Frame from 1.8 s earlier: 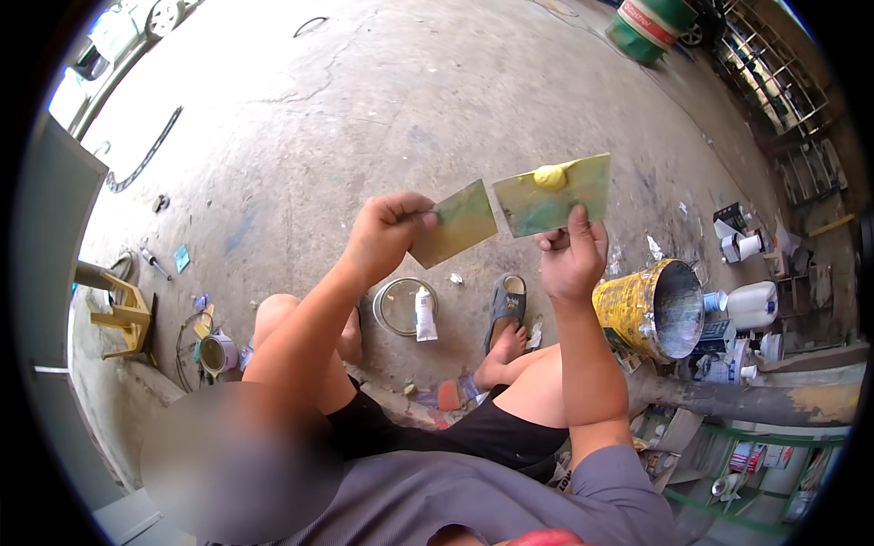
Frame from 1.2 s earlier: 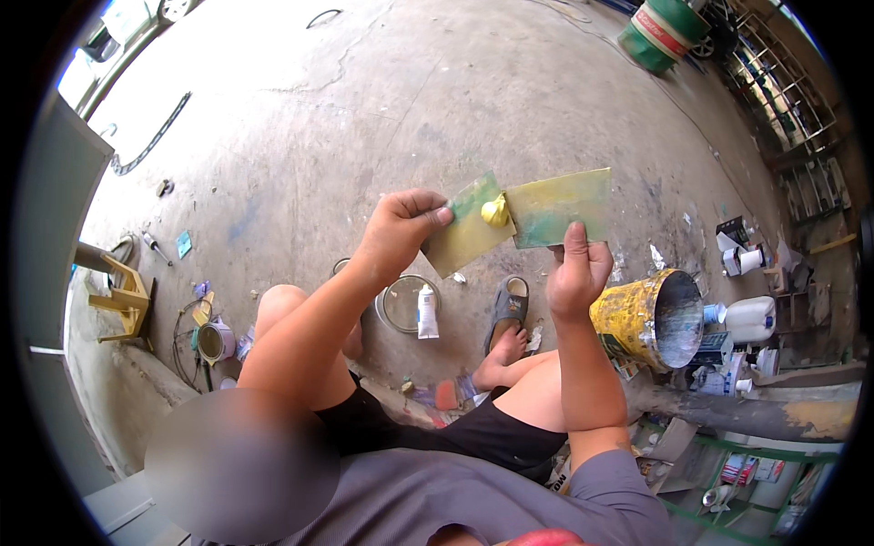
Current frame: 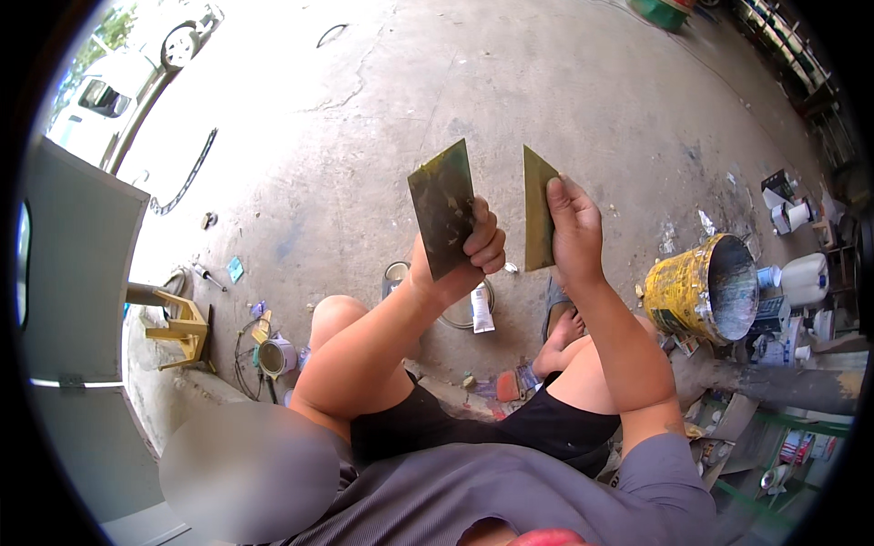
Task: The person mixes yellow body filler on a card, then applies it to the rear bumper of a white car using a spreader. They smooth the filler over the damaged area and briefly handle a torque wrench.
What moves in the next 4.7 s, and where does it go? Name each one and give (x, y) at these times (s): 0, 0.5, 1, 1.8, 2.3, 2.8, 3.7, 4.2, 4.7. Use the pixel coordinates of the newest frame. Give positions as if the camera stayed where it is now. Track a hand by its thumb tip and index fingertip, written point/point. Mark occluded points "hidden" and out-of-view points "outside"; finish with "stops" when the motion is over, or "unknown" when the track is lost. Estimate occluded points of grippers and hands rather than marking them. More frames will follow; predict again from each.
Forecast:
yellow-green metal filler mixing card: (442, 207) (496, 180) (451, 151) (478, 181) (486, 197) (492, 208) (486, 195) (504, 211) (488, 210)
yellow-green metal filler spreader: (539, 207) (485, 235) (513, 200) (592, 161) (536, 201) (573, 186) (575, 183) (588, 194) (576, 188)
left hand: (461, 205)/(479, 215) (497, 219)/(504, 228) (467, 194)/(457, 175) (454, 189)/(466, 189) (461, 192)/(468, 191) (465, 200)/(470, 199) (460, 190)/(469, 190) (478, 207)/(481, 204) (466, 201)/(483, 204)
right hand: (555, 183)/(536, 176) (506, 209)/(506, 202) (547, 195)/(526, 191) (612, 174)/(595, 160) (547, 206)/(546, 216) (596, 197)/(576, 192) (596, 197)/(578, 200) (601, 216)/(591, 193) (612, 168)/(584, 160)

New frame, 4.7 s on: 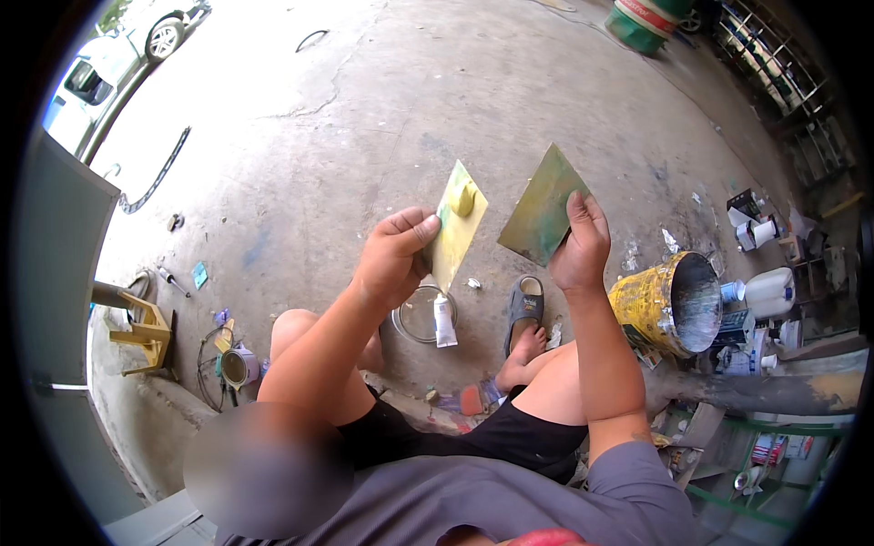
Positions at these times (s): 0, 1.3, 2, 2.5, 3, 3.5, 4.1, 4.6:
yellow-green metal filler mixing card: (456, 227) (477, 251) (507, 304) (446, 248) (437, 230) (443, 246) (436, 248) (427, 249)
yellow-green metal filler spreader: (544, 207) (558, 211) (548, 238) (498, 234) (498, 244) (513, 242) (503, 252) (500, 251)
left hand: (435, 217)/(452, 220) (453, 239)/(462, 244) (492, 283)/(507, 290) (452, 245)/(466, 254) (425, 216)/(443, 224) (427, 221)/(418, 228) (419, 223)/(409, 232) (411, 224)/(403, 232)
right hand: (580, 189)/(552, 181) (591, 213)/(569, 209) (553, 194)/(530, 203) (517, 208)/(505, 205) (516, 225)/(509, 213) (530, 263)/(525, 254) (525, 281)/(517, 277) (512, 281)/(501, 273)

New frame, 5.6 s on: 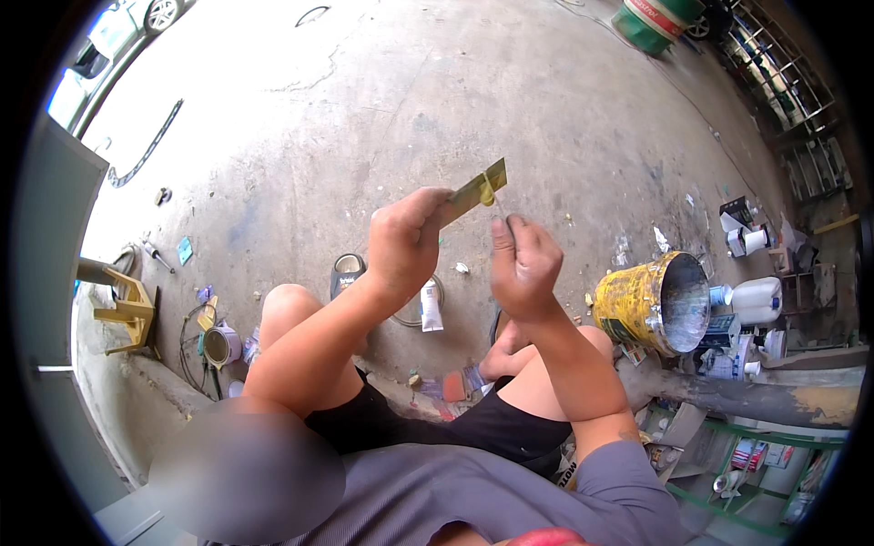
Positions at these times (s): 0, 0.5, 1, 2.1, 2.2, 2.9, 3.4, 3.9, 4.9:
yellow-green metal filler mixing card: (472, 192) (456, 193) (446, 190) (298, 214) (299, 214) (375, 227) (387, 264) (263, 181) outside
yellow-green metal filler spreader: (503, 217) (545, 188) (523, 196) (536, 260) (542, 258) (489, 239) (464, 307) (459, 25) (526, 15)
left hand: (431, 206)/(448, 197) (420, 187)/(429, 184) (417, 188)/(425, 184) (278, 216)/(289, 210) (278, 213)/(288, 209) (355, 225)/(362, 230) (360, 263)/(370, 273) (239, 193)/(249, 194) (269, 5)/(275, 8)
right hand: (500, 224)/(505, 225) (569, 201)/(551, 196) (540, 202)/(526, 208) (540, 270)/(546, 271) (545, 263)/(550, 264) (486, 236)/(493, 244) (455, 287)/(465, 285) (446, 13)/(462, 28) (524, 6)/(532, 13)

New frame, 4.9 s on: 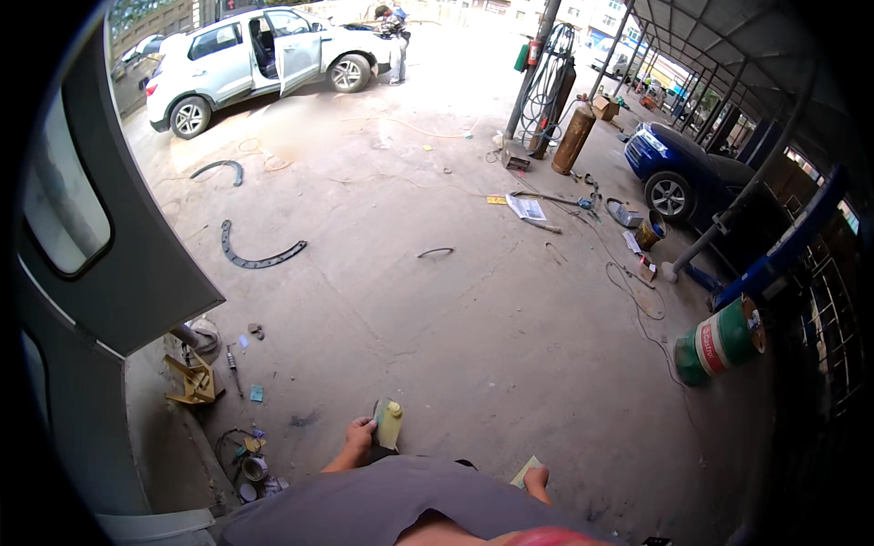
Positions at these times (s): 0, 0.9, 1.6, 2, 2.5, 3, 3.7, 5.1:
yellow-green metal filler mixing card: (388, 425) (348, 265) (286, 211) (250, 174) (252, 154) (230, 155) (202, 138) (140, 130)
yellow-green metal filler spreader: (526, 472) hidden (415, 219) (375, 199) (349, 165) (316, 147) (269, 143) (149, 122)
left hand: (374, 422)/(377, 422) (338, 266)/(340, 266) (279, 216)/(280, 215) (245, 176)/(246, 177) (246, 156)/(248, 156) (226, 156)/(227, 158) (199, 139)/(200, 140) (137, 131)/(138, 132)
right hand: (529, 467)/(534, 469) (474, 318)/(479, 317) (415, 221)/(421, 222) (372, 199)/(379, 200) (347, 161)/(349, 164) (314, 143)/(318, 144) (268, 140)/(271, 142) (152, 120)/(151, 120)

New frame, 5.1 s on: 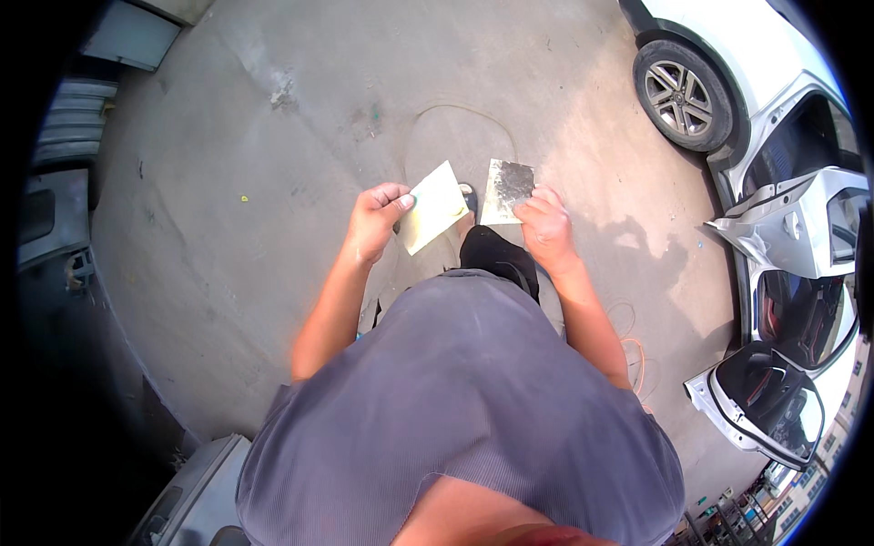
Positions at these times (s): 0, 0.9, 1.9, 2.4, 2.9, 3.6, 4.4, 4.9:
yellow-green metal filler mixing card: (432, 207) outside outside outside outside outside outside outside
yellow-green metal filler spreader: (508, 192) (531, 58) outside outside outside outside outside outside
left hand: (411, 197)/(417, 200) outside outside outside outside outside outside outside
right hand: (528, 216)/(520, 212) (530, 59)/(533, 63) outside outside outside outside outside outside

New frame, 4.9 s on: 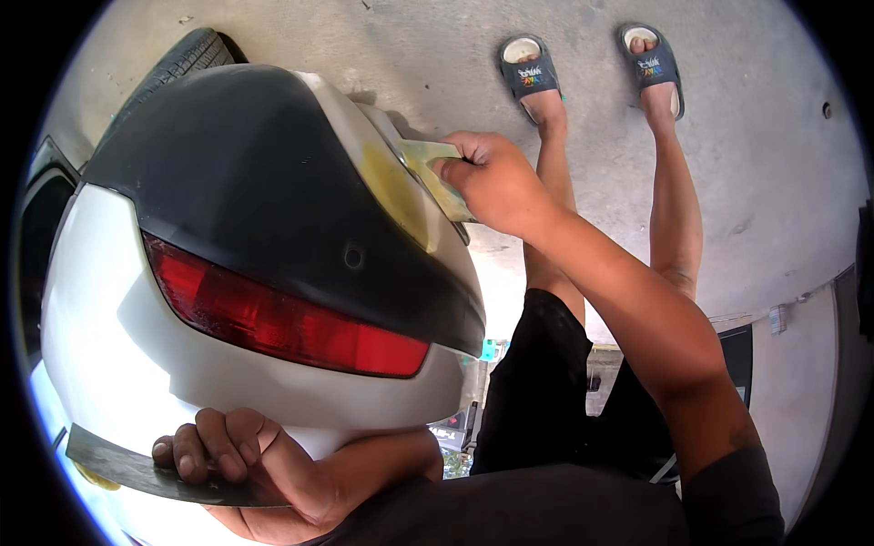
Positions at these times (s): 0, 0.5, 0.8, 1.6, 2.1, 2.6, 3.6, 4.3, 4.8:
yellow-green metal filler mixing card: (164, 478) (142, 477) (143, 473) (130, 473) (136, 474) (134, 475) (142, 477) stops
yellow-green metal filler spreader: (437, 175) (422, 178) (416, 167) (410, 151) (402, 141) (401, 140) (419, 157) (417, 188) (423, 195)
left hand: (177, 471)/(167, 447) (160, 478)/(155, 460) (162, 476)/(167, 471) (154, 481)/(152, 461) (144, 486)/(140, 459) (154, 484)/(154, 474) (165, 493)/(159, 476) (166, 496)/(165, 487) (162, 503)/(152, 461)
right hand: (440, 165)/(435, 162) (435, 188)/(429, 183) (433, 173)/(426, 170) (429, 155)/(440, 166) (417, 144)/(431, 157) (412, 151)/(433, 160) (431, 163)/(448, 173) (419, 199)/(426, 203) (421, 203)/(424, 204)

